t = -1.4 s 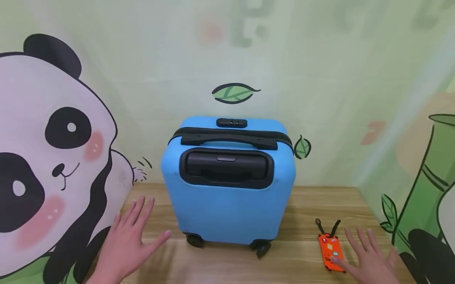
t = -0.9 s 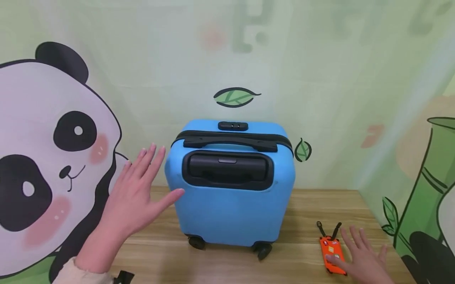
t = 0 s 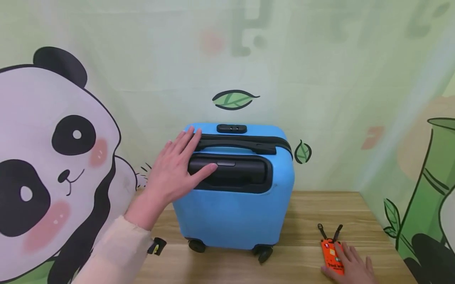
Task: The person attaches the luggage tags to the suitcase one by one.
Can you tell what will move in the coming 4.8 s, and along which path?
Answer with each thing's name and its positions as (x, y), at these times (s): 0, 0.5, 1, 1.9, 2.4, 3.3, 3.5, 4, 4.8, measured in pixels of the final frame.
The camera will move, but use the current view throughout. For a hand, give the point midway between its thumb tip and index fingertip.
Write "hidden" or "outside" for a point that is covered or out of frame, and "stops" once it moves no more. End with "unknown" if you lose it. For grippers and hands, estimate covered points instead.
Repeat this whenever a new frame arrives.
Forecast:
orange luggage tag with black strap: (332, 256) (328, 257) (324, 258) (325, 255) (322, 256) (323, 238) (330, 226) (335, 199) (306, 180)
right hand: (318, 245) (314, 248) (312, 250) (313, 248) (312, 250) (312, 225) (317, 214) (319, 190) (292, 172)

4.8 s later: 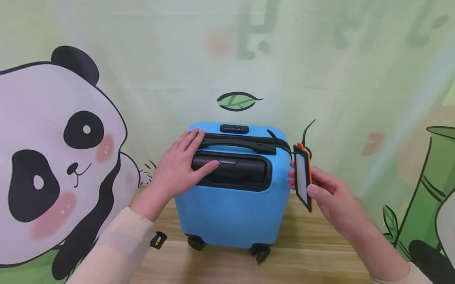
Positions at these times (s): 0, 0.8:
orange luggage tag with black strap: (304, 177) (282, 176)
right hand: (291, 171) (271, 171)

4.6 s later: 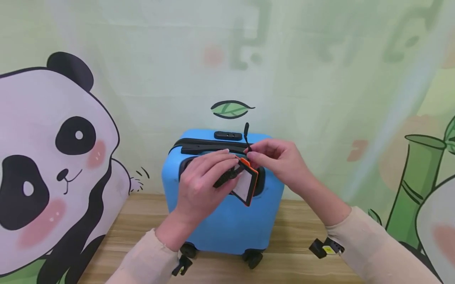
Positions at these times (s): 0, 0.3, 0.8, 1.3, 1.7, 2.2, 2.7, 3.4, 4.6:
orange luggage tag with black strap: (245, 182) (244, 184) (243, 184) (241, 186) (236, 183) (235, 183) (227, 188) (221, 193) (220, 188)
left hand: (236, 166) (236, 164) (234, 165) (235, 167) (233, 167) (233, 170) (227, 175) (223, 176) (220, 173)
right hand: (245, 153) (244, 154) (244, 155) (242, 155) (240, 155) (236, 151) (232, 145) (224, 152) (220, 146)

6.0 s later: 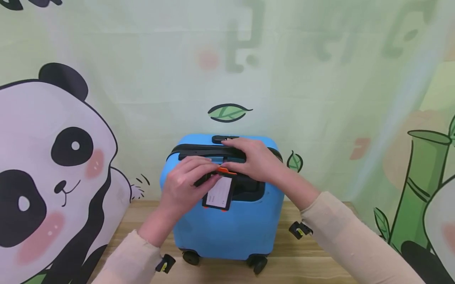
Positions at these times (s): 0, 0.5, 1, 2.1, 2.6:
right hand: (221, 154) (222, 153) (221, 154) (223, 148) (220, 144)

